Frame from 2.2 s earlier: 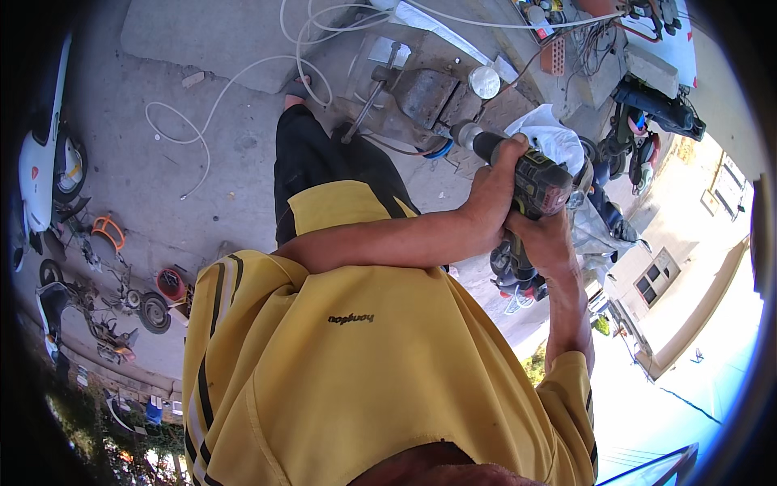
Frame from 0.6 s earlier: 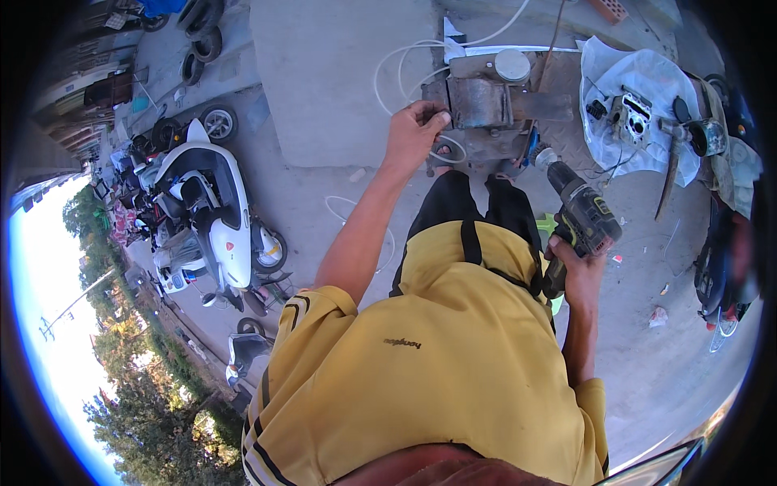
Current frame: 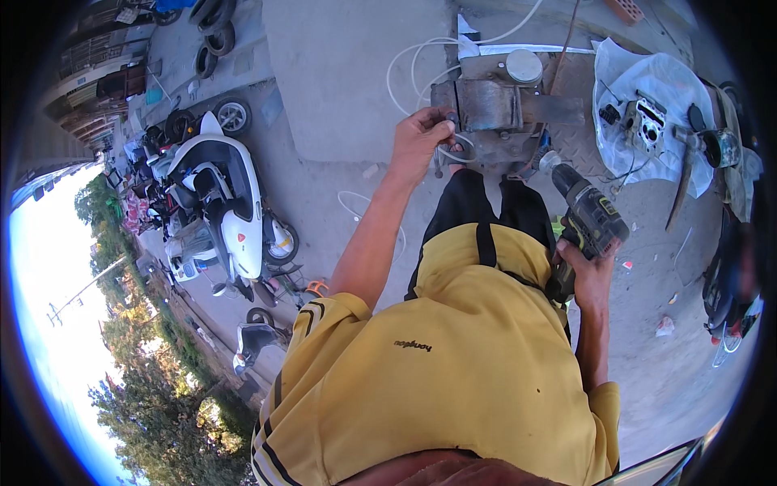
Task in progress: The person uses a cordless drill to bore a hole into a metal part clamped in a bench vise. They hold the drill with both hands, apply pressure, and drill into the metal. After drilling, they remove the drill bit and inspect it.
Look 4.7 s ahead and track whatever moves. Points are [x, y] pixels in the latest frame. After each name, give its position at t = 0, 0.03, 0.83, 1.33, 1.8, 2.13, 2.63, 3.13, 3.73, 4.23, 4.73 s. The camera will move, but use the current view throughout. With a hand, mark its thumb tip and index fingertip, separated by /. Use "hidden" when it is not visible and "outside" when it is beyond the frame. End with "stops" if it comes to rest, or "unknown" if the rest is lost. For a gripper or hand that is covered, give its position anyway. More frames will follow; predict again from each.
cordless drill with wire brush: [591, 214] [591, 214] [559, 231] [525, 208] [538, 173] [503, 117] [502, 115] [508, 122] [525, 167] [554, 194] [615, 231]
small metal engine valve: [450, 123] [450, 123] [457, 114] [419, 133] hidden hidden hidden hidden hidden [433, 186] [529, 228]
metal vise handle: [438, 156] [438, 156] hidden hidden [446, 135] [443, 129] [433, 122] [433, 83] [429, 114] stops
left hand: [450, 125]/[453, 112] [451, 126]/[453, 112] [461, 123]/[466, 107] [438, 132]/[438, 124] [454, 148]/[457, 164] [441, 140]/[449, 159] [434, 132]/[435, 149] [421, 74]/[426, 64] [434, 152]/[445, 155] [437, 156]/[448, 149] [513, 202]/[523, 190]
right hand: [561, 244]/[572, 221] [561, 244]/[572, 220] [519, 250]/[534, 229] [491, 213]/[497, 197] [495, 182]/[508, 153] [466, 134]/[478, 110] [461, 132]/[472, 115] [464, 135]/[480, 116] [481, 176]/[495, 155] [495, 205]/[508, 162] [553, 229]/[576, 193]

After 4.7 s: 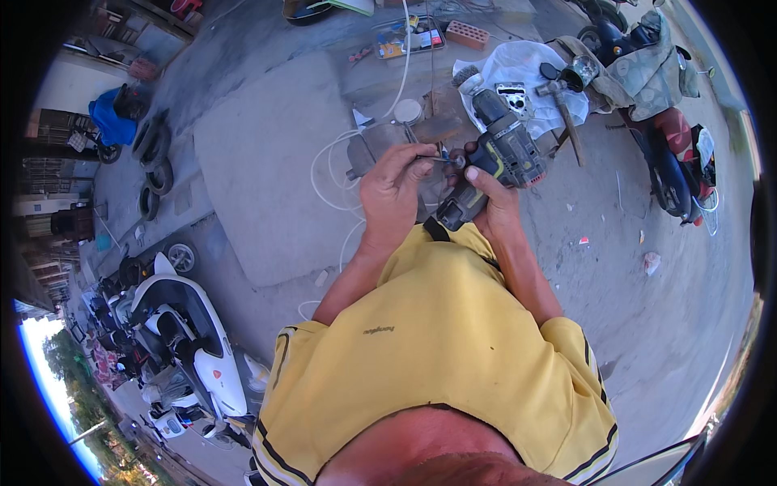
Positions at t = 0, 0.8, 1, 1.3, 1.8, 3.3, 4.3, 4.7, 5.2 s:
cordless drill with wire brush: [509, 146] [510, 151] [511, 153] [515, 155] [516, 156] [440, 178] [422, 180] stops
small metal engine valve: [439, 158] [460, 167] [462, 169] [465, 170] [468, 172] [376, 163] [383, 165] stops
left hand: [425, 161]/[427, 150] [454, 169]/[456, 157] [458, 172]/[458, 161] [461, 174]/[458, 163] [465, 179]/[464, 168] [371, 162]/[373, 155] [377, 172]/[382, 162] stops
right hand: [467, 172]/[470, 146] [475, 178]/[473, 154] [478, 177]/[474, 154] [481, 178]/[477, 155] [485, 178]/[480, 157] [437, 206]/[444, 207] [422, 205]/[436, 205] stops

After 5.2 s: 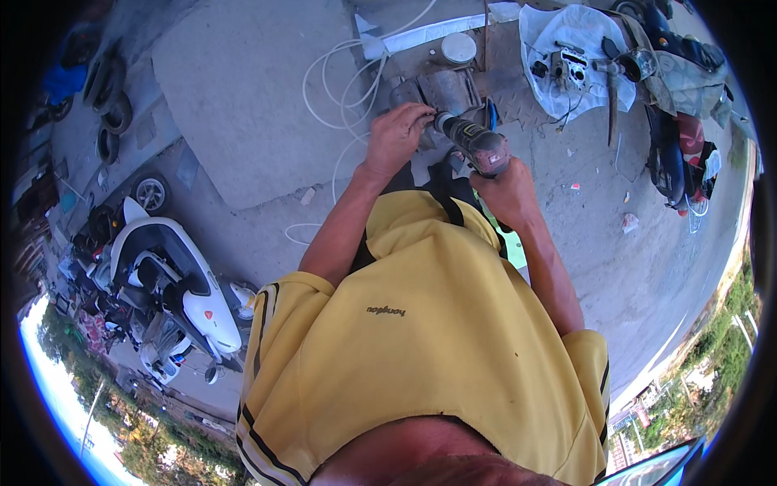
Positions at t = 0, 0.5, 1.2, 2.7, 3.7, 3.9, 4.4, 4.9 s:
cordless drill with wire brush: [477, 145] [476, 147] [483, 146] [482, 160] [476, 172] [474, 169] stops
right hand: [477, 177]/[487, 175] [474, 181]/[485, 178] [481, 178]/[492, 178] [476, 191]/[483, 186] [463, 202]/[467, 194] [465, 199]/[469, 186] [464, 195]/[472, 191] [468, 195]/[475, 191]

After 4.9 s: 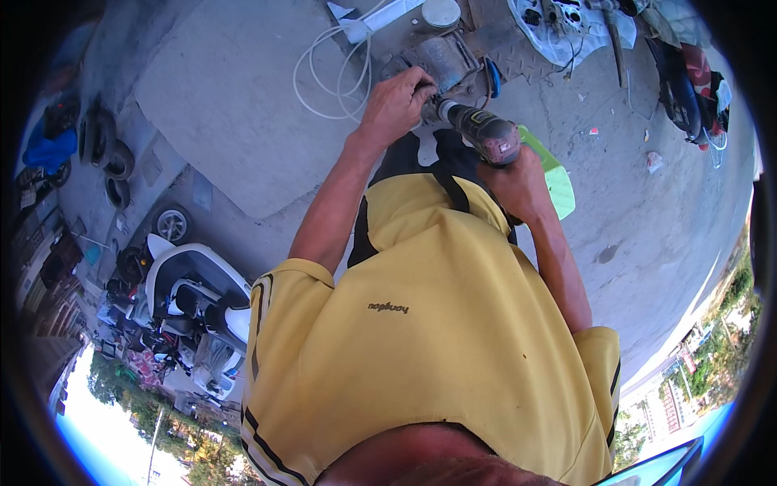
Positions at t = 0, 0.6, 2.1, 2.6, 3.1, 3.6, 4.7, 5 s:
cordless drill with wire brush: [487, 131] [487, 129] [494, 123] [508, 122] [495, 127] [514, 126] [501, 131] [501, 131]
right hand: [484, 167]/[491, 160] [490, 165]/[498, 158] [495, 162]/[504, 155] [508, 163]/[517, 158] [495, 165]/[503, 159] [510, 163]/[517, 159] [496, 166]/[502, 151] [495, 166]/[499, 154]

